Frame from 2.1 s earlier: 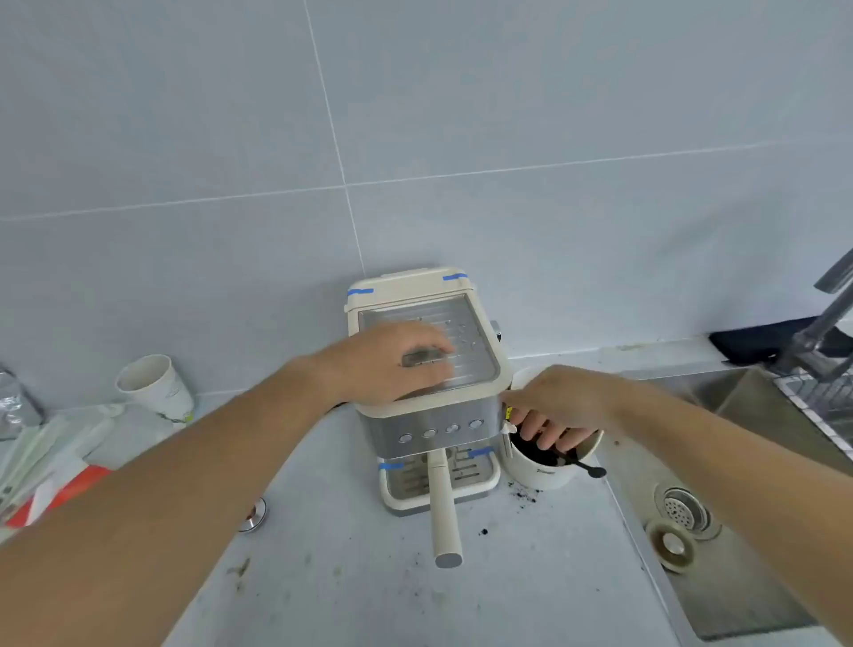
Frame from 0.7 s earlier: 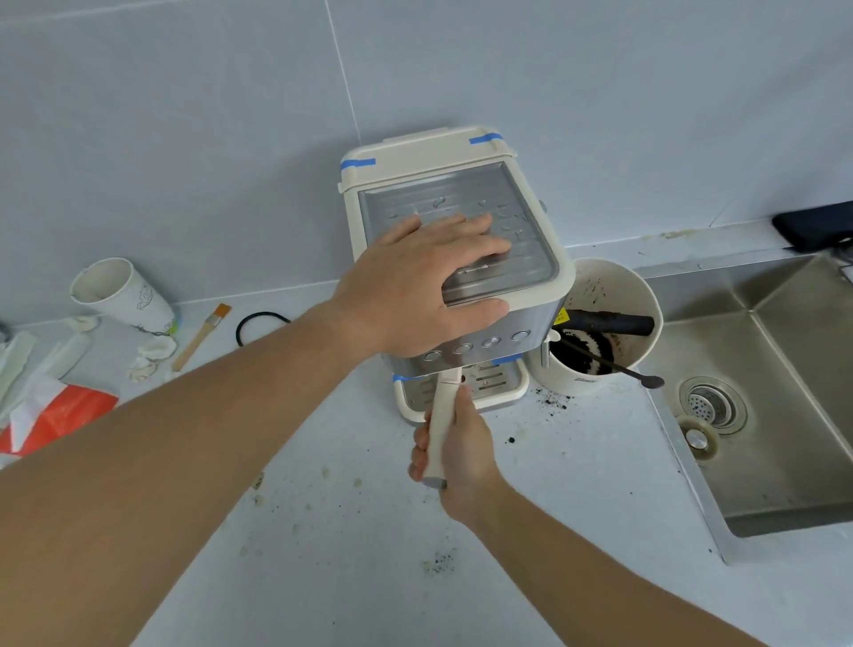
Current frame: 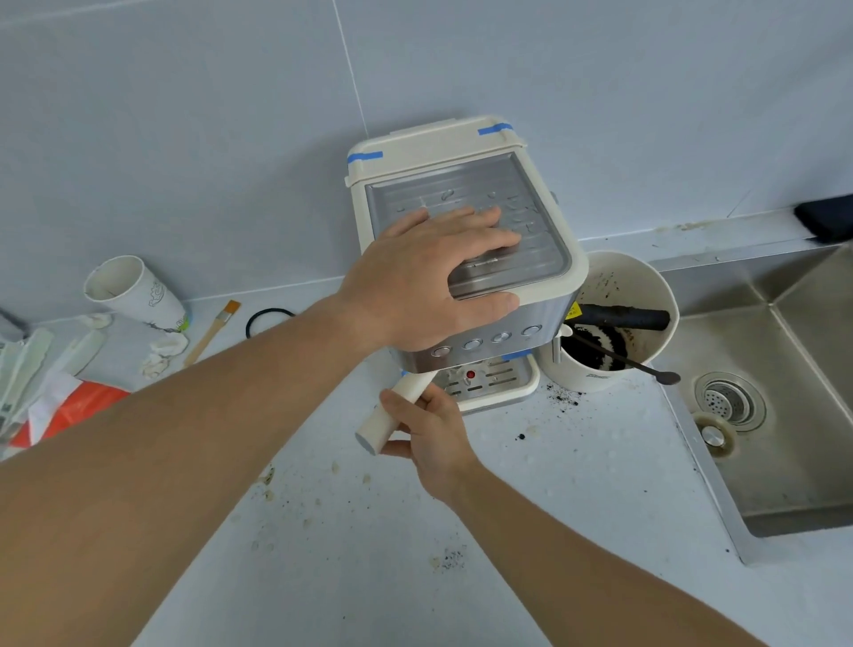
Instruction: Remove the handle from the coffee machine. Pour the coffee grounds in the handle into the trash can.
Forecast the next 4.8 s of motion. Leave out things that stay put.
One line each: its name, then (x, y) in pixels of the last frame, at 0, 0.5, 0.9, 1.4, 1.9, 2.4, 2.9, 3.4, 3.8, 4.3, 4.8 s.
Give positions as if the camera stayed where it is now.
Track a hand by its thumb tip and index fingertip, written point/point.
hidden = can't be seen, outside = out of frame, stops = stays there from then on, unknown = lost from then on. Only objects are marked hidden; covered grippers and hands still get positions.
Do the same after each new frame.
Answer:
portafilter with cream handle: (411, 390) (413, 392) (443, 426) (523, 471) (636, 478) (784, 394) (772, 332) (730, 317) (721, 311) (695, 317) (704, 308)
left hand: (514, 291)/(517, 231) (514, 292)/(517, 232) (513, 292)/(516, 229) (514, 291)/(507, 219) (524, 281)/(495, 211) (552, 245)/(510, 214) (535, 237)/(508, 203) (537, 237)/(509, 202) (542, 235)/(508, 201) (540, 235)/(509, 202) (534, 235)/(509, 201)
right hand: (377, 399)/(383, 393) (374, 402)/(384, 391) (401, 448)/(407, 438) (494, 518)/(491, 500) (622, 541)/(584, 491) (758, 449)/(688, 405) (752, 361)/(695, 346) (718, 340)/(693, 314) (711, 340)/(691, 299) (694, 352)/(683, 305) (702, 350)/(690, 301)

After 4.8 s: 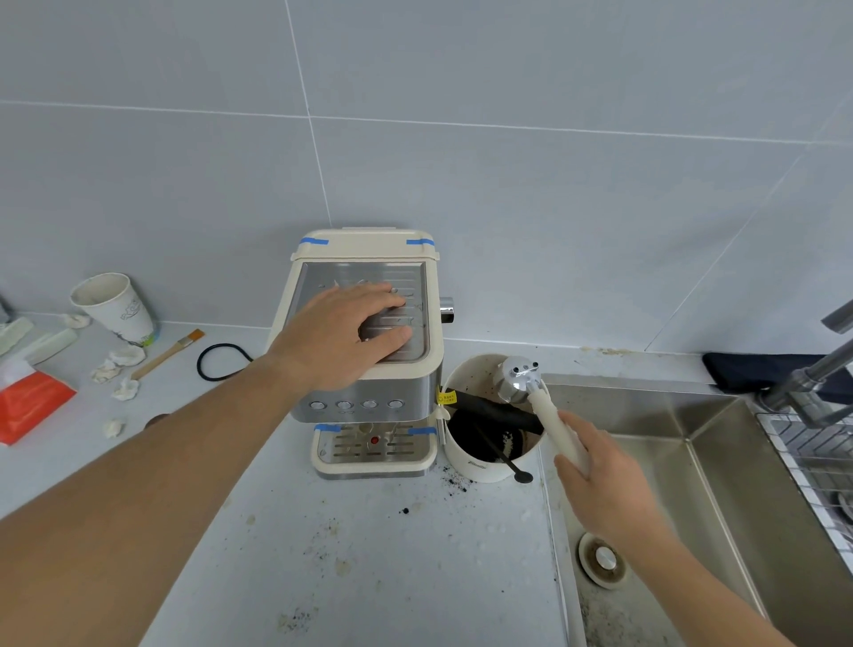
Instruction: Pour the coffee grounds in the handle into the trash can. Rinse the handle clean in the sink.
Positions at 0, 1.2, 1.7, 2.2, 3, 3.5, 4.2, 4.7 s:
portafilter with cream handle: (549, 418) (550, 412) (541, 422) (538, 426) (545, 436) (617, 421) (760, 425) (785, 434)
left hand: (405, 328)/(404, 298) (405, 327)/(404, 297) (406, 328)/(403, 299) (405, 328)/(404, 299) (402, 331)/(402, 308) (445, 324)/(444, 318) (702, 400)/(707, 408) (780, 414)/(783, 416)
right hand: (559, 458)/(556, 412) (556, 457)/(556, 409) (551, 463)/(548, 417) (545, 460)/(547, 417) (545, 467)/(534, 456) (630, 448)/(590, 431) (782, 455)/(746, 449) (815, 465)/(778, 454)

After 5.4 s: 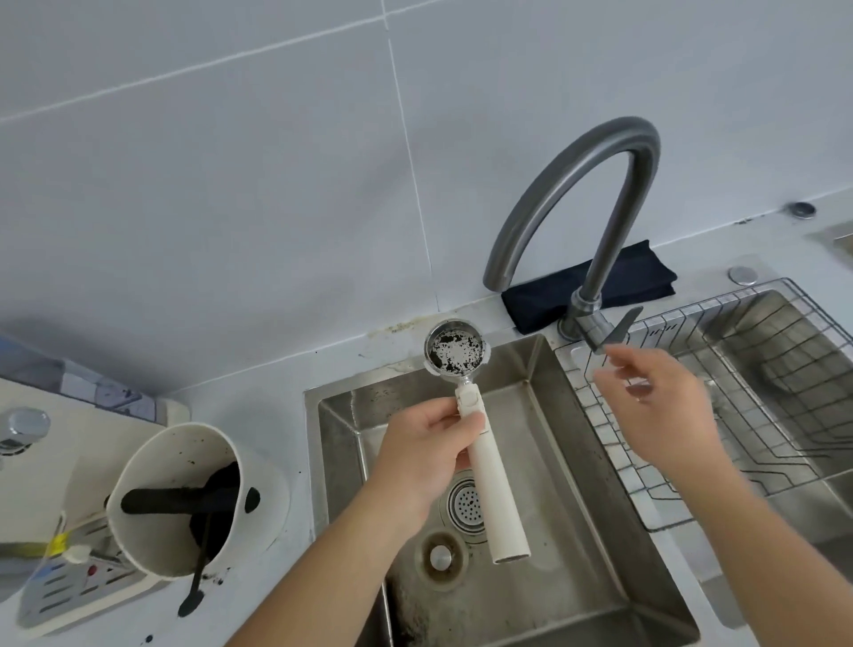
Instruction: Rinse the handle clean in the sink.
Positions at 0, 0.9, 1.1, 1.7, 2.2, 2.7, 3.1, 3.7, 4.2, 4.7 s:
portafilter with cream handle: (480, 440) (494, 431) (496, 430) (493, 413) (492, 414) (462, 425) (441, 410) (485, 390) (486, 410) (452, 427)
left hand: (483, 422)/(492, 419) (499, 414)/(505, 402) (500, 414)/(506, 400) (499, 399)/(505, 383) (506, 383)/(513, 393) (485, 404)/(490, 395) (457, 391)/(467, 372) (491, 373)/(508, 366) (501, 381)/(518, 400) (469, 401)/(480, 405)
right hand: (599, 370)/(598, 352) (626, 320)/(630, 325) stops

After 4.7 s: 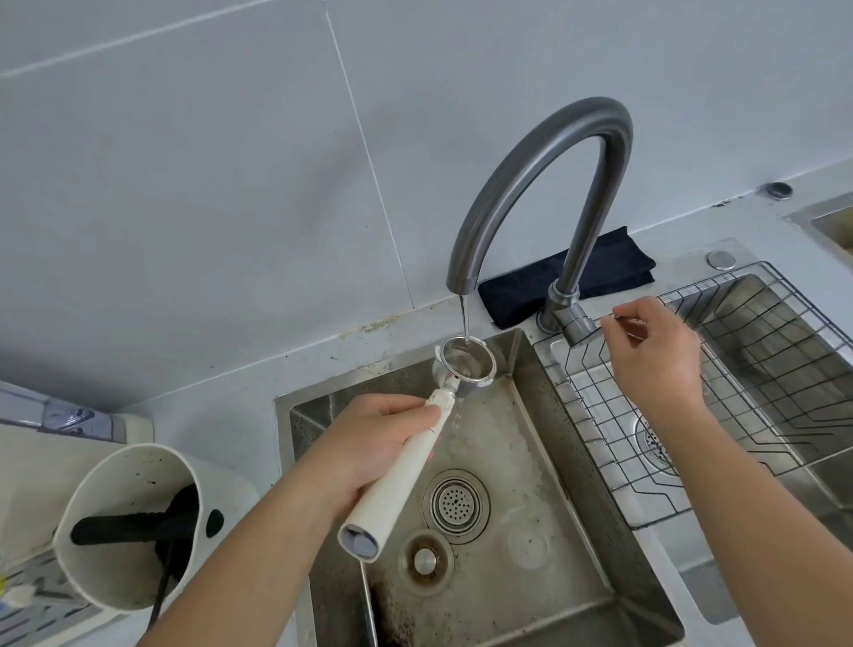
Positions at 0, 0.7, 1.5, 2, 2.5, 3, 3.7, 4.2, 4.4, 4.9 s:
portafilter with cream handle: (424, 438) (416, 396) (452, 389) (450, 424) (450, 412) (462, 347) (474, 350) (452, 388) (443, 402) (427, 405)
left hand: (442, 409)/(453, 412) (423, 375)/(442, 355) (457, 363)/(476, 363) (458, 394)/(479, 394) (464, 382)/(486, 382) (471, 320)/(491, 321) (468, 314)/(491, 331) (462, 365)/(481, 368) (462, 377)/(482, 376) (448, 384)/(467, 385)

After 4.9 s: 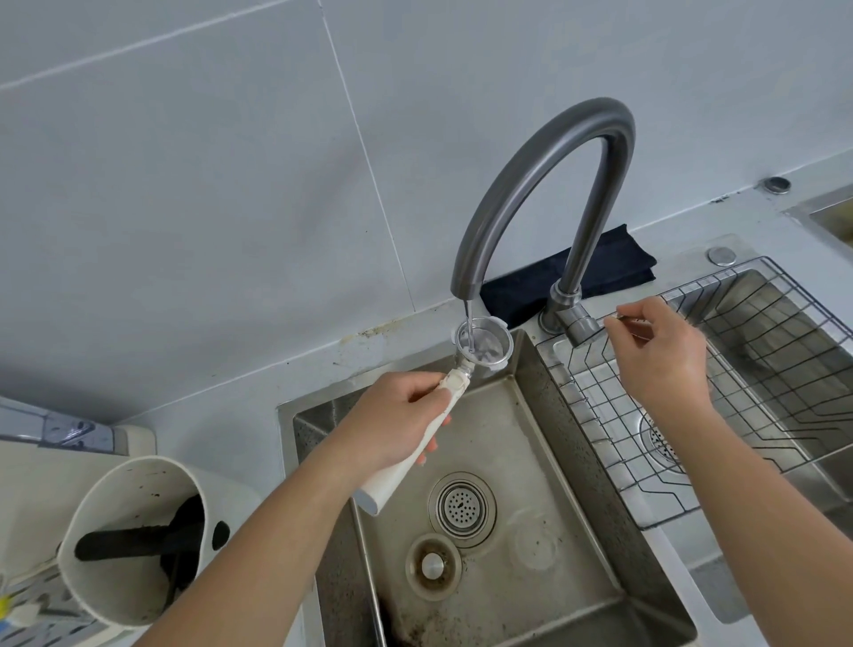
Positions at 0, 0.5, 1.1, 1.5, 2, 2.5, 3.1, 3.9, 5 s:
portafilter with cream handle: (433, 411) (419, 399) (400, 395) (413, 383) (434, 364) (449, 359) (430, 421) (399, 406) (377, 448)
left hand: (454, 389)/(473, 389) (441, 398)/(455, 371) (416, 403)/(422, 366) (425, 391)/(434, 355) (443, 370)/(451, 339) (463, 363)/(465, 331) (442, 413)/(449, 426) (414, 407)/(416, 378) (385, 432)/(388, 413)

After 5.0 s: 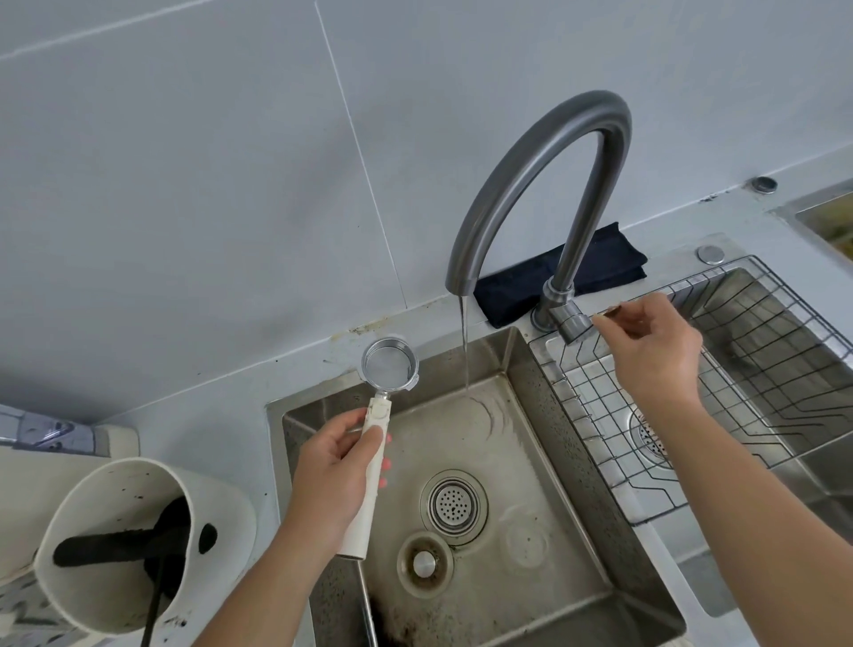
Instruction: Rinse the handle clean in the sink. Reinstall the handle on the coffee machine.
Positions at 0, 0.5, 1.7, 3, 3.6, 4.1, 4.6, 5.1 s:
portafilter with cream handle: (369, 447) (373, 447) (355, 501) outside outside outside outside outside
left hand: (377, 431)/(381, 412) (383, 433)/(386, 414) (361, 473)/(366, 458) outside/(216, 632) outside outside outside outside
right hand: (597, 316)/(617, 321) (592, 308)/(607, 311) (484, 459)/(475, 464) outside outside outside outside outside

